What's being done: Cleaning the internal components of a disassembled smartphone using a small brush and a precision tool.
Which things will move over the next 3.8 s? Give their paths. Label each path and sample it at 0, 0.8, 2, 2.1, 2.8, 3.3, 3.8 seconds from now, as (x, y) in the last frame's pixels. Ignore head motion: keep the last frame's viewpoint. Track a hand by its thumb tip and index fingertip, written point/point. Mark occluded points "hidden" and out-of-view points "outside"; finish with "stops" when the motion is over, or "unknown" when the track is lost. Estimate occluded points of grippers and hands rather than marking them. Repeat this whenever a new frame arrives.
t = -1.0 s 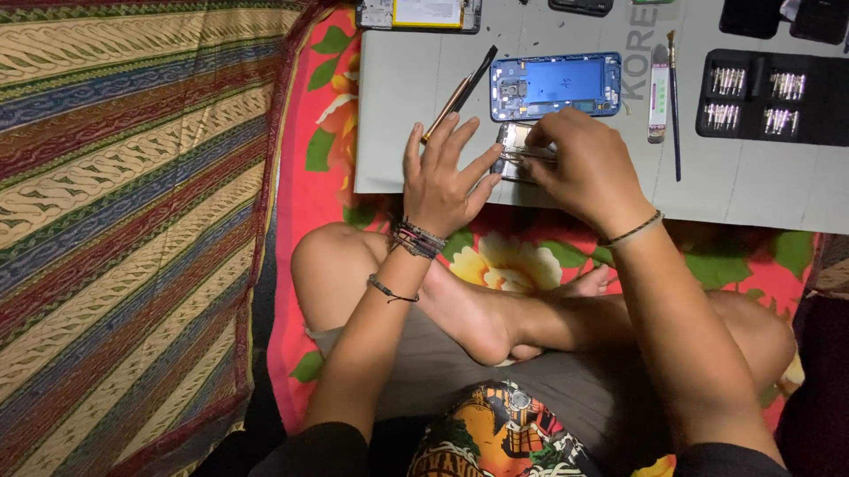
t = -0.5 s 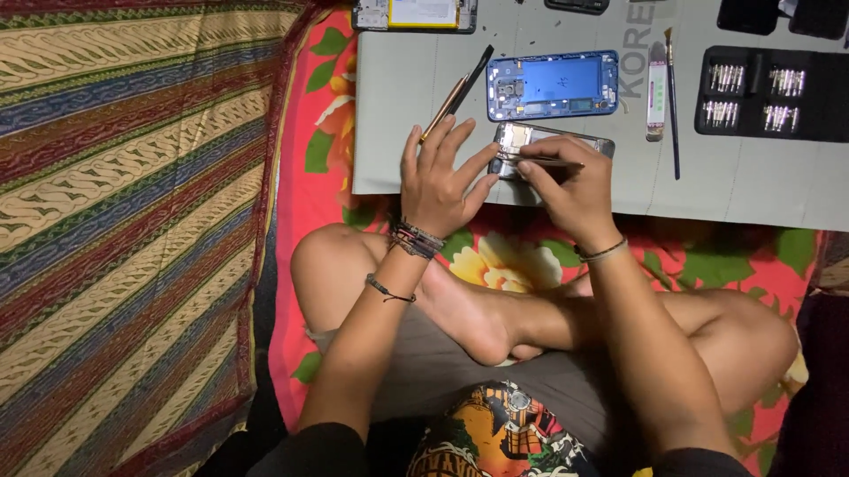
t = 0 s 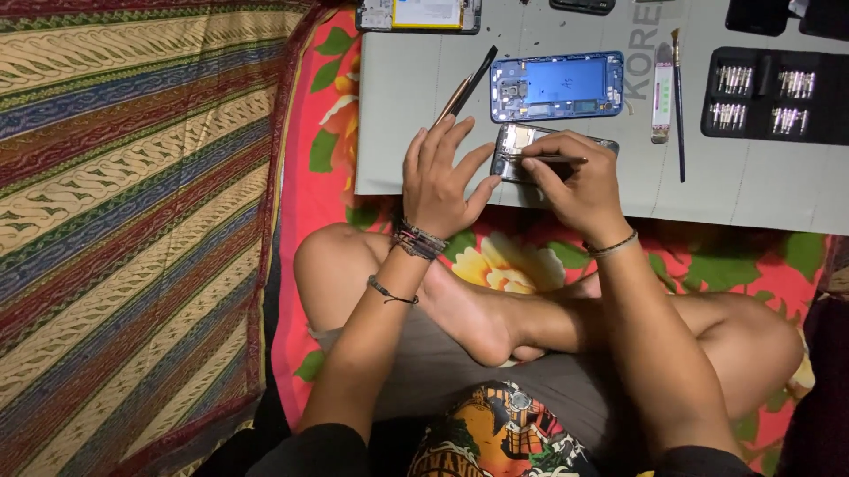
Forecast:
thin metal tweezers: (549, 159) (551, 156) (551, 161) (554, 158) (561, 156) (603, 99) (602, 91)
right hand: (524, 157)/(524, 149) (527, 157)/(527, 149) (527, 159)/(523, 154) (530, 157)/(524, 154) (532, 157)/(531, 148) (582, 98)/(586, 84) (582, 92)/(588, 77)

